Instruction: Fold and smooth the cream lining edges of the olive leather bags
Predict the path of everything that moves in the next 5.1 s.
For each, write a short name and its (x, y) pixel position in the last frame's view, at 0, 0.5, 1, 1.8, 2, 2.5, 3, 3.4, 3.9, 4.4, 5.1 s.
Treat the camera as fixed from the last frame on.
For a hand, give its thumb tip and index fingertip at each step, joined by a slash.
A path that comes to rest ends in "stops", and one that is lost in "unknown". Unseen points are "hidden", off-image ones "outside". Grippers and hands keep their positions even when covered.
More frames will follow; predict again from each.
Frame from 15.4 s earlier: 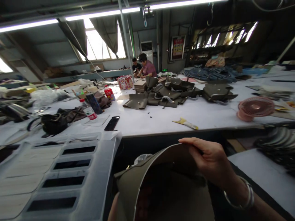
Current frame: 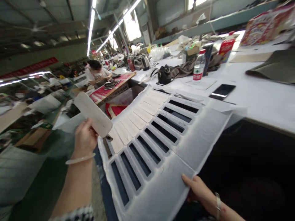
long cream-lined olive leather panel: (94, 115) outside hidden hidden hidden hidden hidden hidden hidden hidden hidden
left hand: (99, 117)/(101, 120) outside outside outside outside outside outside outside outside outside outside

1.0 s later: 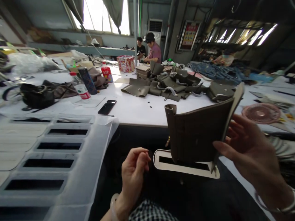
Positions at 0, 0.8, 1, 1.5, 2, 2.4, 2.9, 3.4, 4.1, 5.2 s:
olive leather bag body: (184, 186) (177, 178) (176, 180) (174, 181) (176, 180) (171, 178) (167, 178) (168, 178) (167, 173) (171, 176)
long cream-lined olive leather panel: (210, 132) (200, 147) (189, 149) (181, 162) (186, 161) stops
left hand: (145, 155)/(148, 153) (153, 154)/(160, 155) (153, 155)/(160, 155) (153, 153)/(162, 156) (153, 153)/(163, 156) (153, 153)/(163, 155) (152, 153)/(163, 155) (152, 153)/(161, 153) (154, 151)/(161, 150) (154, 155)/(160, 153)
right hand: (212, 141)/(226, 113) (201, 154)/(211, 133) (196, 157)/(193, 138) (184, 172)/(174, 156) (183, 161)/(174, 155) (172, 161)/(165, 157) (170, 163)/(160, 156) (170, 163)/(160, 156) (171, 161)/(161, 157) (158, 163)/(158, 156)

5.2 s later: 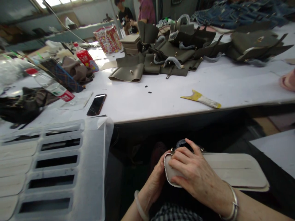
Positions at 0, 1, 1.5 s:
olive leather bag body: (194, 201) (190, 204) (188, 202)
left hand: (162, 161)/(171, 153) (168, 166)/(173, 152) (169, 166)/(170, 153)
right hand: (170, 173)/(169, 166) (171, 176)/(165, 164) (171, 176)/(165, 161)

